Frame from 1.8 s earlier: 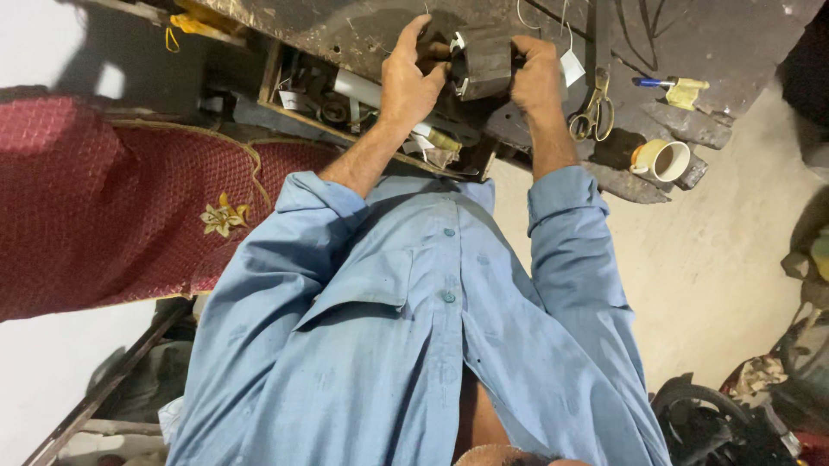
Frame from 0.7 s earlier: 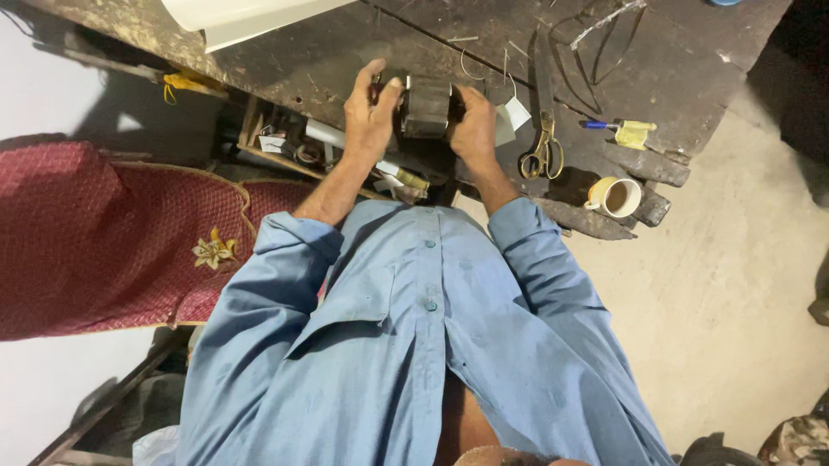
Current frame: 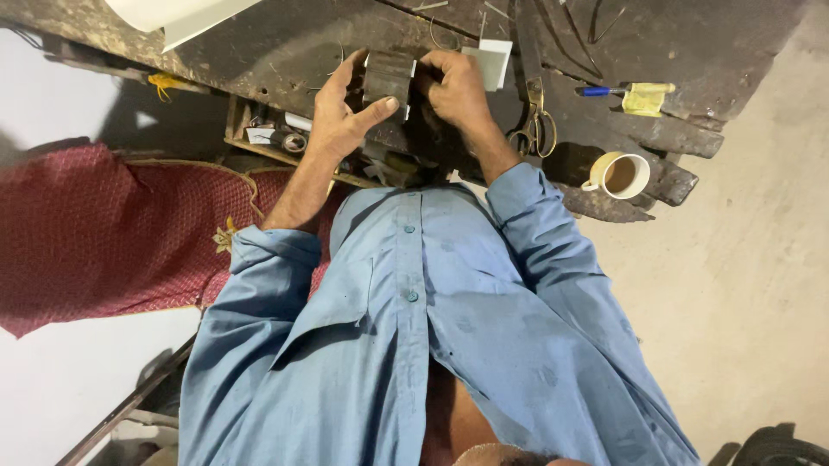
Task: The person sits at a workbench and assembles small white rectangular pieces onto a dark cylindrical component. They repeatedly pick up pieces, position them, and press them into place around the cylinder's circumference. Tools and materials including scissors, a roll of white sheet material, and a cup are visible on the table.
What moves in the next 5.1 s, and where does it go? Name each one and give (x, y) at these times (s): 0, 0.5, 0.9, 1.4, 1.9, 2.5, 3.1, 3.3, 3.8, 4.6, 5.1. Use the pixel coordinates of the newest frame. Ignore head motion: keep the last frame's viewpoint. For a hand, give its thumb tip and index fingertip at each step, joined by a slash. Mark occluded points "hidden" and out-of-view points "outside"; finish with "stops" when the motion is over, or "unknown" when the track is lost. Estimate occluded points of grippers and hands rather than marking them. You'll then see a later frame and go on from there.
left hand: (400, 98)/(371, 43) (400, 101)/(370, 40) (400, 104)/(362, 38) (400, 108)/(356, 37) (399, 107)/(358, 35) (396, 106)/(356, 35) (389, 102)/(367, 42) (391, 103)/(370, 42) (389, 105)/(369, 46) (391, 116)/(370, 52) (389, 108)/(368, 54)
right hand: (409, 71)/(410, 63) (416, 74)/(413, 61) (415, 74)/(414, 63) (417, 71)/(422, 61) (425, 78)/(421, 60) (423, 73)/(418, 60) (414, 66)/(408, 48) (414, 66)/(409, 49) (418, 69)/(413, 53) (420, 79)/(419, 66) (416, 87)/(413, 64)

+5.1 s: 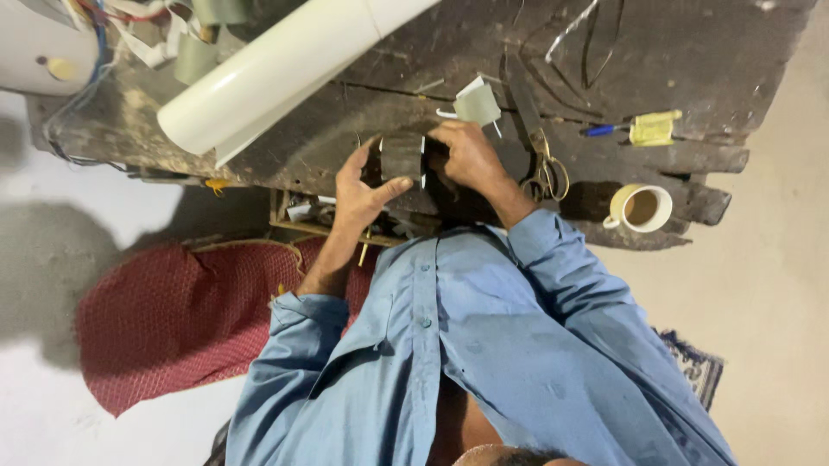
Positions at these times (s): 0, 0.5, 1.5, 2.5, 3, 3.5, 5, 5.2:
left hand: (410, 182)/(385, 138) (411, 175)/(385, 133) (413, 178)/(370, 121) (415, 180)/(372, 134) (414, 176)/(376, 133) (413, 173)/(379, 122) (425, 193)/(379, 141) (425, 208)/(400, 140)
right hand: (433, 157)/(426, 138) (424, 148)/(428, 133) (426, 146)/(423, 128) (429, 144)/(426, 129) (427, 143)/(425, 125) (435, 145)/(427, 125) (473, 134)/(482, 107) (515, 138)/(531, 115)

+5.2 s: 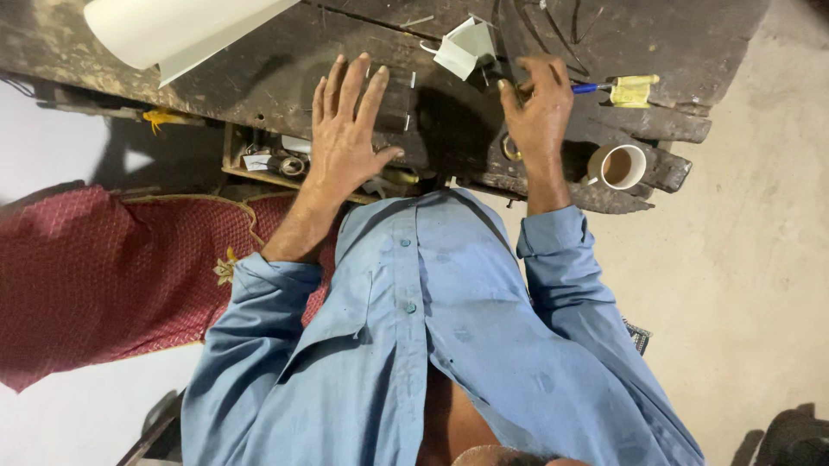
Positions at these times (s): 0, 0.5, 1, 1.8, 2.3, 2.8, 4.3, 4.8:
dark cylindrical motor stator: (392, 101) (387, 93) (327, 98) (293, 76) (292, 80) (288, 77) (371, 101) (376, 102)
brass-handled scissors: (516, 101) (519, 95) (380, 86) (315, 36) (313, 39) (328, 51) (503, 108) (503, 108)
left hand: (401, 154)/(382, 69) (399, 128)/(377, 49) (340, 152)/(325, 56) (304, 142)/(292, 21) (292, 142)/(301, 23) (294, 142)/(296, 23) (382, 129)/(362, 58) (388, 132)/(373, 60)
right hand: (498, 86)/(518, 60) (511, 92)/(535, 75) (420, 103)/(421, 85) (366, 66)/(368, 46) (350, 66)/(351, 36) (356, 70)/(356, 45) (390, 83)/(386, 64) (379, 79)/(383, 70)

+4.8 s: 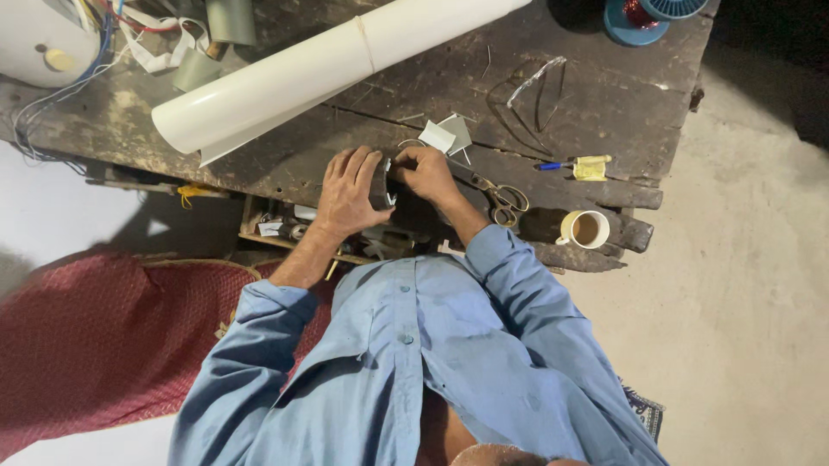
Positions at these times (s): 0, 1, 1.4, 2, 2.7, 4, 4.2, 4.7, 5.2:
brass-handled scissors: (487, 188) (479, 187) (443, 188) (417, 176) (418, 174) (487, 168) (502, 151) stops
folded white insulation piece: (437, 136) (437, 136) (437, 136) (437, 136) (437, 136) (437, 136) (441, 131) (489, 151) (511, 152)
left hand: (389, 206)/(377, 151) (373, 212)/(364, 152) (374, 213)/(373, 154) (375, 212)/(375, 153) (375, 212)/(373, 151) (386, 222)/(384, 157) (389, 212)/(395, 146) (422, 203)/(414, 143) (462, 145)/(449, 96)
right hand: (382, 165)/(386, 158) (458, 191)/(469, 171) (449, 199)/(449, 176) (428, 189)/(421, 167) (436, 186)/(429, 165) (436, 161)/(448, 142) (449, 138)/(457, 132) (495, 159)/(495, 164) (510, 156)/(507, 161)

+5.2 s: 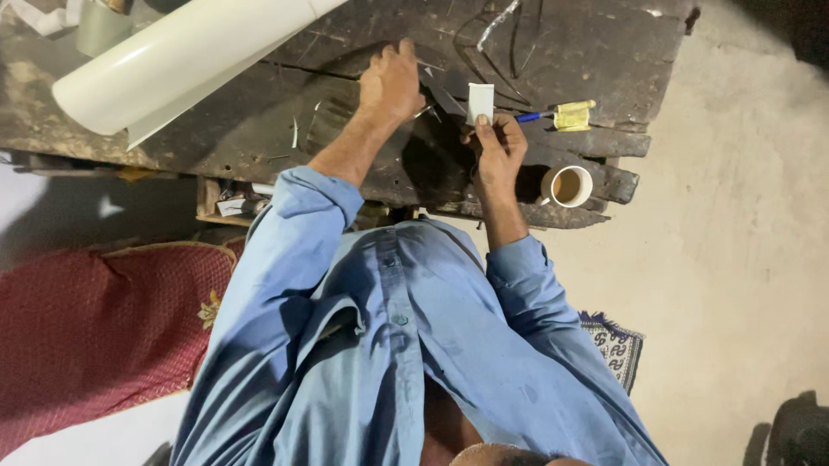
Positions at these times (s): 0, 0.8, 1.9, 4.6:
folded white insulation piece: (481, 104) (459, 108) (400, 101) hidden
folded white insulation piece: (409, 89) (400, 77) hidden (333, 140)
grey-green rectangular sheet piece: (398, 81) (378, 72) (371, 88) hidden
left hand: (427, 98)/(407, 39) (386, 80)/(386, 59) (373, 97)/(372, 75) (307, 122)/(297, 121)
right hand: (480, 108)/(477, 114) (463, 116)/(459, 118) (412, 93)/(415, 95) (350, 157)/(362, 166)

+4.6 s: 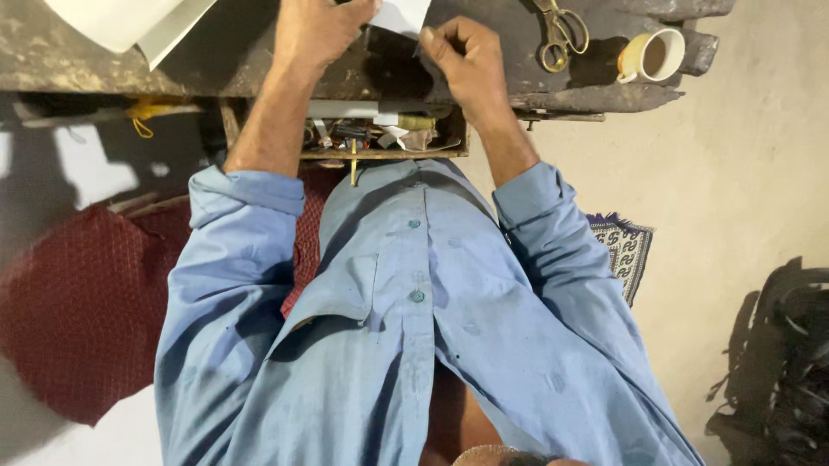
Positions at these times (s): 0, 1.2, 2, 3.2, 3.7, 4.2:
roll of white sheet: (123, 18) (123, 18) (123, 18) outside outside outside
folded white insulation piece: (402, 14) outside stops
left hand: outside (405, 18)/outside outside outside unknown
right hand: (421, 35)/(433, 48) (432, 17)/outside outside outside outside outside

